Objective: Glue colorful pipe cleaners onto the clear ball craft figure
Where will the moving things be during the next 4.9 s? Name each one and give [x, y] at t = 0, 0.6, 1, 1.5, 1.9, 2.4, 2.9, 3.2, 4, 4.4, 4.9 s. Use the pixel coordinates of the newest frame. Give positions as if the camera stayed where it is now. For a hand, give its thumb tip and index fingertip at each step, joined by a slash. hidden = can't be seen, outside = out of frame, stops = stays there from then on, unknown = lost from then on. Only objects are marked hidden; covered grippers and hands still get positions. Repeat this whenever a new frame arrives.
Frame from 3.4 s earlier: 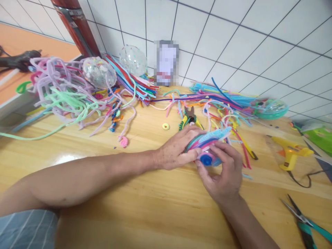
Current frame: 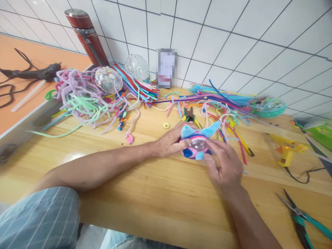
clear ball craft figure with colorful pipe cleaners: [197, 143] [197, 143] [197, 143] [197, 143] [197, 143] [198, 141] [196, 145] [185, 149] [185, 153] [185, 151] [187, 151]
light pink pipe cleaner: [202, 138] hidden hidden hidden hidden hidden hidden hidden hidden hidden [198, 151]
left hand: [183, 144]/[190, 134] [185, 145]/[189, 134] [185, 144]/[188, 134] [185, 143]/[189, 134] [186, 143]/[188, 133] [184, 143]/[188, 132] [189, 135]/[186, 128] [185, 151]/[186, 137] [180, 147]/[185, 137] [181, 148]/[185, 139] [183, 149]/[187, 141]
right hand: [195, 154]/[194, 141] [176, 155]/[195, 139] [177, 155]/[195, 139] [178, 155]/[195, 139] [179, 153]/[196, 139] [177, 154]/[196, 138] [183, 155]/[193, 140] [178, 158]/[179, 146] [179, 173]/[182, 145] [186, 164]/[185, 146] [194, 156]/[189, 143]

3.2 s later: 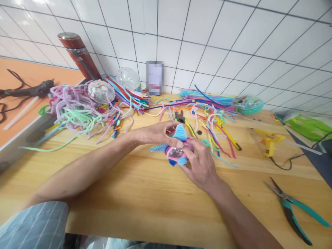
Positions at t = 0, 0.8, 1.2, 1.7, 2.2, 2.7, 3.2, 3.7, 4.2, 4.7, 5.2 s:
left hand: [174, 149]/[176, 137] [171, 147]/[176, 138] [171, 148]/[176, 139] [174, 148]/[178, 141] [173, 147]/[177, 140] [173, 149]/[178, 140] [176, 149]/[179, 142] [175, 149]/[179, 142] [179, 149]/[179, 145] stops
right hand: [171, 158]/[170, 146] [172, 170]/[172, 145] [178, 162]/[175, 146] [185, 154]/[179, 143] [190, 148]/[182, 141] [190, 146]/[186, 142] [188, 148]/[179, 146] [187, 149]/[176, 147] [186, 150]/[177, 148] [186, 150]/[178, 149] [187, 151]/[179, 150]

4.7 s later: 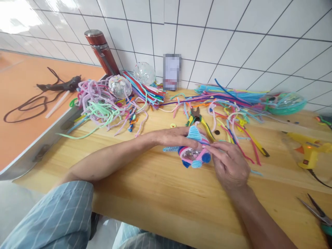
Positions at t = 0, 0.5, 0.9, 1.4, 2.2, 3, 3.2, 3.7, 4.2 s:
clear ball craft figure with colorful pipe cleaners: [193, 149] [194, 152] [199, 153] [198, 152] [200, 154] [203, 161] [202, 161] [198, 162] [196, 163]
light pink pipe cleaner: [205, 146] [207, 149] [212, 149] [211, 150] [217, 154] [216, 171] [213, 174] [206, 178] [204, 188]
left hand: [192, 150]/[196, 145] [193, 153]/[197, 144] [195, 155]/[197, 143] [195, 151]/[196, 142] [196, 152]/[197, 142] [201, 166]/[201, 149] [196, 167]/[200, 147] [188, 170]/[194, 148] [187, 168]/[193, 148]
right hand: [203, 152]/[194, 149] [204, 152]/[195, 151] [206, 151]/[199, 151] [205, 151]/[197, 148] [211, 154]/[205, 149] [205, 181]/[198, 182] [201, 184]/[195, 186] [195, 191]/[187, 192] [198, 192]/[193, 189]

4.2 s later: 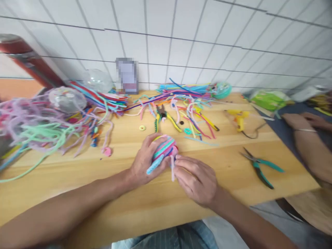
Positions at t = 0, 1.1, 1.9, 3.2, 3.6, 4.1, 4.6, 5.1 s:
light pink pipe cleaner: [173, 169] [179, 165] [179, 163] [181, 169] [182, 170] [182, 169] [176, 167] [173, 186]
teal-handled pliers: [256, 162] hidden [178, 160] [171, 157] [171, 156] [171, 156] [169, 157] [232, 144]
left hand: [159, 158]/[159, 139] [161, 158]/[159, 138] [161, 159]/[159, 138] [164, 163]/[162, 139] [164, 164]/[162, 139] [164, 163]/[162, 139] [164, 164]/[162, 139] [162, 159]/[161, 138]

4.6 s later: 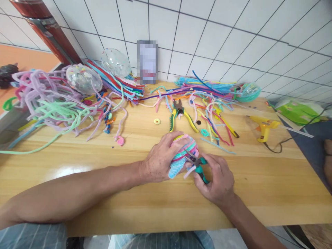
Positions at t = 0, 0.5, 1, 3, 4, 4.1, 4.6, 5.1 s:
clear ball craft figure with colorful pipe cleaners: [184, 153] [185, 151] [185, 150] [183, 146] [183, 141] stops
light pink pipe cleaner: [190, 172] [184, 190] stops
teal-handled pliers: [199, 165] [257, 157] [250, 154] stops
yellow hot glue gun: [265, 124] [265, 124] [265, 124] [273, 121] [237, 147] [230, 151] [226, 161] [223, 161]
left hand: [179, 166]/[182, 140] [178, 161]/[181, 139] [177, 160]/[181, 137] [174, 153]/[177, 131] [176, 152]/[178, 129] stops
right hand: [186, 170]/[191, 153] [238, 160]/[244, 154] [217, 165]/[219, 153] [249, 121]/[250, 129] unknown

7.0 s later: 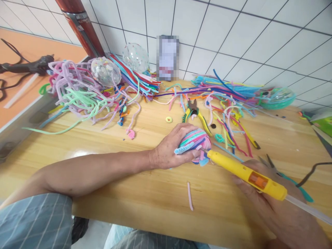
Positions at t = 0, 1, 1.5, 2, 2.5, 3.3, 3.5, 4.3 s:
clear ball craft figure with colorful pipe cleaners: [196, 145] [197, 148] [198, 147] [197, 146] [198, 146] [199, 146] [199, 145] [203, 140]
yellow hot glue gun: [247, 174] [320, 150] [319, 153] stops
left hand: [189, 156]/[193, 130] [185, 153]/[190, 131] [189, 157]/[192, 132] [189, 159]/[192, 131] [190, 168]/[193, 128] [189, 166]/[194, 130] [190, 165]/[195, 130] [193, 167]/[193, 122]
right hand: [227, 176]/[227, 175] [282, 146]/[292, 164] [200, 177]/[196, 159] [187, 169]/[189, 151] [189, 165]/[193, 148] [190, 166]/[191, 152] [191, 165]/[192, 153] [196, 146]/[200, 136]

